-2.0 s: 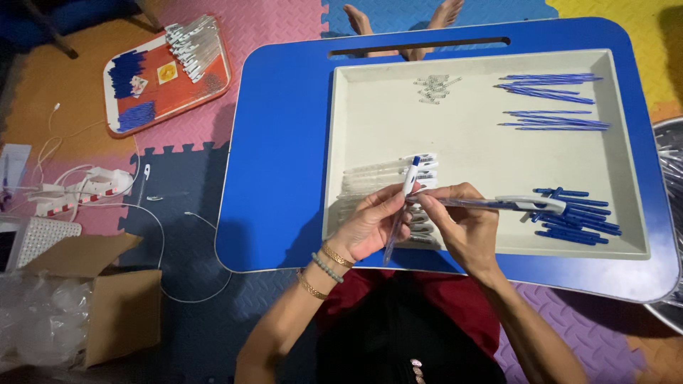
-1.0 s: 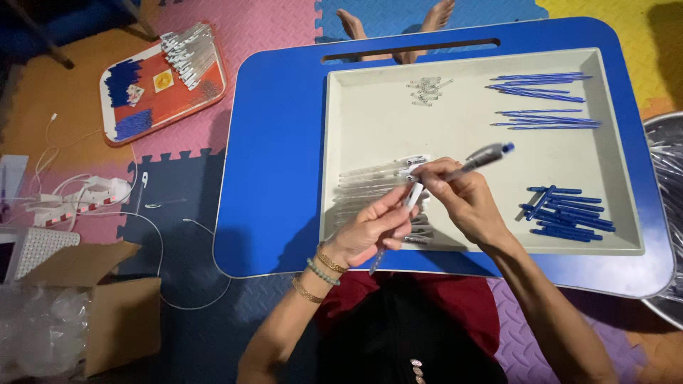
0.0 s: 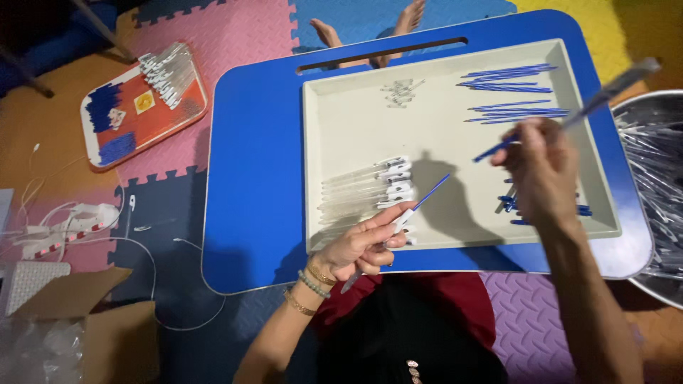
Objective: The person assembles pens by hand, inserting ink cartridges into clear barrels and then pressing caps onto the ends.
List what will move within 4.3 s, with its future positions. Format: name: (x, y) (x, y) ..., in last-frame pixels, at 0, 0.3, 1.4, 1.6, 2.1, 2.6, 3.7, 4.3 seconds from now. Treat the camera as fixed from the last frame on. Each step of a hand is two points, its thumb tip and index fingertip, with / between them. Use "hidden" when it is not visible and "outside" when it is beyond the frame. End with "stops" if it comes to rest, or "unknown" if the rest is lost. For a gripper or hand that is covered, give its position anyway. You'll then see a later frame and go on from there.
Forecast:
clear pen with white clip and blue button: (598, 101) (581, 153) (592, 71) (601, 71) (605, 92) outside hidden hidden
clear pen barrel with white clip: (380, 247) (381, 248) (367, 163) (379, 118) (362, 134) (357, 164) stops
dark blue pen plunger: (495, 149) (543, 186) hidden hidden hidden hidden hidden hidden
thin blue ink cartridge: (431, 192) (434, 192) (473, 130) (509, 119) (521, 132) stops
left hand: (394, 230)/(415, 203) (398, 226)/(419, 204) (392, 145)/(404, 133) (397, 117)/(408, 99) (385, 130)/(386, 133) (388, 234)/(380, 156) (352, 239)/(323, 170) (344, 228)/(314, 164)
right hand: (525, 126)/(520, 127) (562, 181)/(551, 174) (537, 98)/(528, 110) (553, 94)/(547, 102) (572, 116)/(567, 126) (682, 243)/outside (616, 253)/(620, 239) (655, 229)/(670, 220)

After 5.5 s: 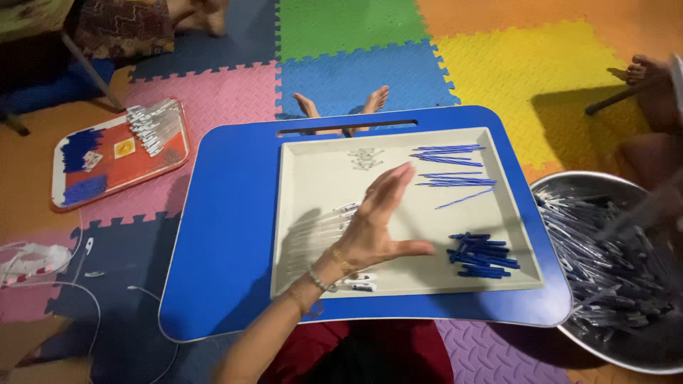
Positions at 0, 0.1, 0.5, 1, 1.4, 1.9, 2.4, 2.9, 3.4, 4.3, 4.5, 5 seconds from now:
bunch of clear pens: hidden hidden (264, 139) (251, 228) (251, 237) (247, 241) (249, 235) stops
clear pen with white clip and blue button: hidden hidden hidden hidden hidden (269, 187) (280, 191) (273, 174) (367, 197) (363, 251) (424, 229) (408, 239)
clear pen barrel with white clip: hidden hidden hidden hidden hidden hidden (231, 199) (230, 179) (239, 201) (309, 231) (323, 252) (326, 261)
dark blue pen plunger: hidden hidden hidden hidden hidden hidden hidden hidden hidden (274, 206) (296, 201) (327, 210)
left hand: (433, 256)/(412, 171) (443, 245)/(415, 158) (286, 232)/(230, 163) (252, 247)/(237, 224) (234, 236)/(231, 220) (240, 211)/(240, 191) (235, 214)/(229, 204) (242, 184)/(233, 181) (252, 207)/(257, 193) (311, 230)/(326, 218) (313, 242)/(323, 215) (319, 245)/(341, 230)

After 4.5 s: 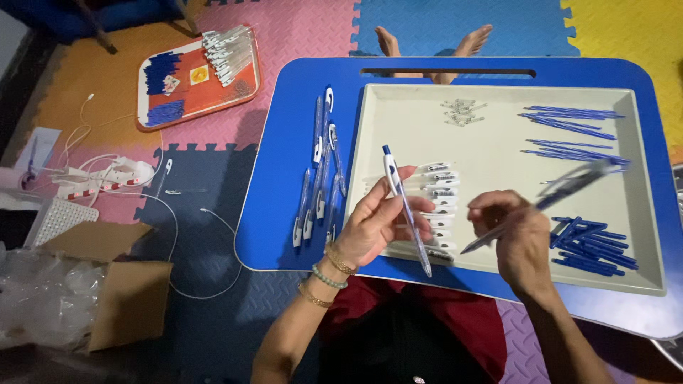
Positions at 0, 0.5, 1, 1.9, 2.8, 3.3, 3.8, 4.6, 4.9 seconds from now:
clear pen with white clip and blue button: (539, 205) (517, 214) (511, 221) (492, 262) (492, 193) (552, 255) (524, 263) (490, 305) (496, 260)
clear pen barrel with white clip: (408, 211) (408, 220) (410, 218) (412, 219) (437, 258) (435, 244) (438, 237) (435, 240) (430, 245)
dark blue pen plunger: (386, 150) (417, 165) (415, 172) (419, 174) (431, 185) (438, 192) stops
left hand: (400, 198)/(412, 170) (405, 203)/(429, 190) (408, 207)/(425, 193) (414, 206)/(422, 193) (445, 232)/(462, 223) (430, 218)/(450, 206) (435, 223)/(449, 209) stops
right hand: (524, 202)/(470, 211) (444, 212)/(457, 204) (431, 214)/(444, 209) (425, 220)/(430, 221) (466, 201)/(452, 199) (473, 243)/(478, 235) (450, 241)/(460, 233) (441, 251)/(442, 246) (463, 244)/(459, 238)

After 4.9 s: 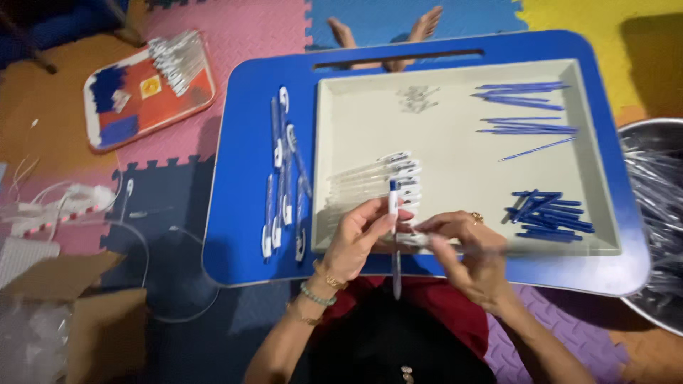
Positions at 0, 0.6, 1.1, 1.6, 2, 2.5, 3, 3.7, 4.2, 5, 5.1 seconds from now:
clear pen with white clip and blue button: (459, 245) (449, 154) (503, 128) (584, 130) (559, 180) (494, 148) (597, 86) (542, 113) (518, 150) (457, 178) (460, 179)
clear pen barrel with white clip: (395, 239) (405, 263) (412, 275) (418, 289) (394, 282) (390, 257) (379, 211) (386, 106) (367, 170) stops
dark blue pen plunger: (394, 185) (424, 211) (456, 190) (506, 180) (539, 205) hidden hidden hidden hidden hidden hidden
thin blue ink cartridge: hidden hidden (437, 214) (459, 230) (440, 225) (450, 196) (514, 133) (510, 142) (513, 142) stops
left hand: (400, 218)/(408, 201) (415, 247)/(425, 215) (428, 251)/(443, 226) (440, 265)/(458, 243) (424, 258)/(441, 238) (416, 232)/(437, 213) (409, 209)/(429, 199) (393, 101)/(401, 111) (392, 176)/(398, 161) (293, 193)/(284, 170) (292, 191)/(286, 171)
right hand: (426, 233)/(423, 228) (426, 182)/(422, 201) (468, 157)/(461, 167) (528, 152)/(517, 156) (549, 193)/(554, 198) (469, 179)/(459, 191) (549, 119)/(538, 127) (529, 137)/(516, 139) (505, 177)/(494, 162) (460, 195)/(451, 188) (462, 196)/(453, 188)

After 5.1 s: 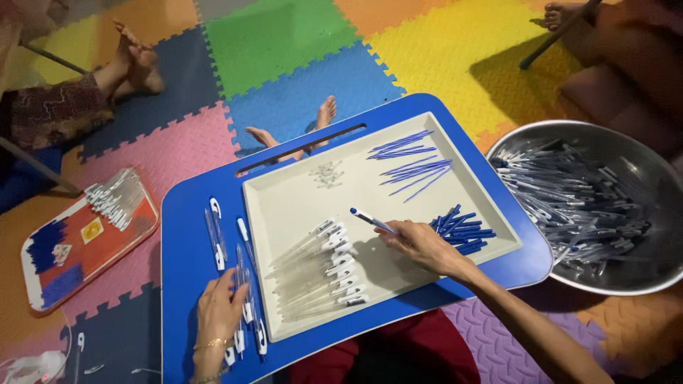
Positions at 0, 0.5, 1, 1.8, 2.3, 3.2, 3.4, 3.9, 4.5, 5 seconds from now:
clear pen with white clip and blue button: (381, 225) (389, 226) (343, 243) (358, 213) (393, 208) (402, 244) (403, 244) (405, 290) (375, 225) (387, 181)
clear pen barrel with white clip: (238, 315) (234, 308) (277, 270) (332, 291) (337, 289) (339, 283) (339, 284) (341, 290) (342, 310) (352, 328)
dark blue pen plunger: hidden hidden (300, 305) (317, 262) (327, 236) (332, 239) (334, 238) (333, 237) (351, 253) (365, 235)
left hand: (245, 285)/(235, 267) (232, 288)/(226, 272) (271, 257)/(269, 240) (325, 298)/(334, 271) (343, 286)/(343, 260) (352, 286)/(347, 257) (352, 286)/(346, 258) (349, 285)/(345, 263) (355, 307)/(355, 263) (363, 325)/(369, 265)
right hand: (387, 239)/(379, 234) (391, 243)/(380, 234) (335, 266)/(325, 259) (355, 237)/(352, 243) (394, 220)/(380, 238) (344, 269)/(357, 263) (344, 267)/(357, 263) (346, 278)/(351, 279) (348, 246)/(342, 252) (372, 204)/(369, 212)

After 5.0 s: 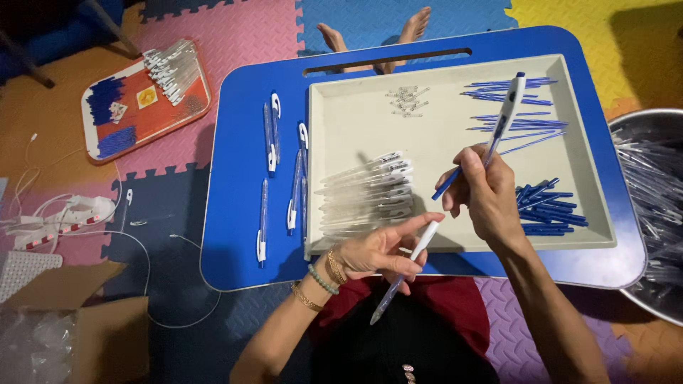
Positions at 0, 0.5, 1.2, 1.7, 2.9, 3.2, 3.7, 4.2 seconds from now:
clear pen with white clip and blue button: (501, 128) (579, 176) (491, 136) (541, 114) (538, 154) (543, 131) (508, 154) (558, 110)
clear pen barrel with white clip: (404, 273) (396, 250) (427, 143) (374, 102) (361, 169) stops
dark blue pen plunger: (446, 183) (548, 198) hidden hidden hidden hidden hidden hidden
thin blue ink cartridge: hidden hidden (474, 171) (505, 140) hidden hidden hidden hidden
left hand: (418, 275)/(439, 216) (415, 245)/(435, 199) (442, 149)/(442, 157) (380, 105)/(387, 112) (437, 174)/(436, 156) (459, 154)/(456, 154) (405, 111)/(398, 120) (299, 118)/(300, 125)
right hand: (470, 151)/(459, 159) (565, 191)/(557, 197) (472, 154)/(460, 160) (524, 138)/(520, 136) (527, 165)/(517, 160) (531, 147)/(524, 144) (528, 159)/(514, 146) (534, 131)/(523, 135)

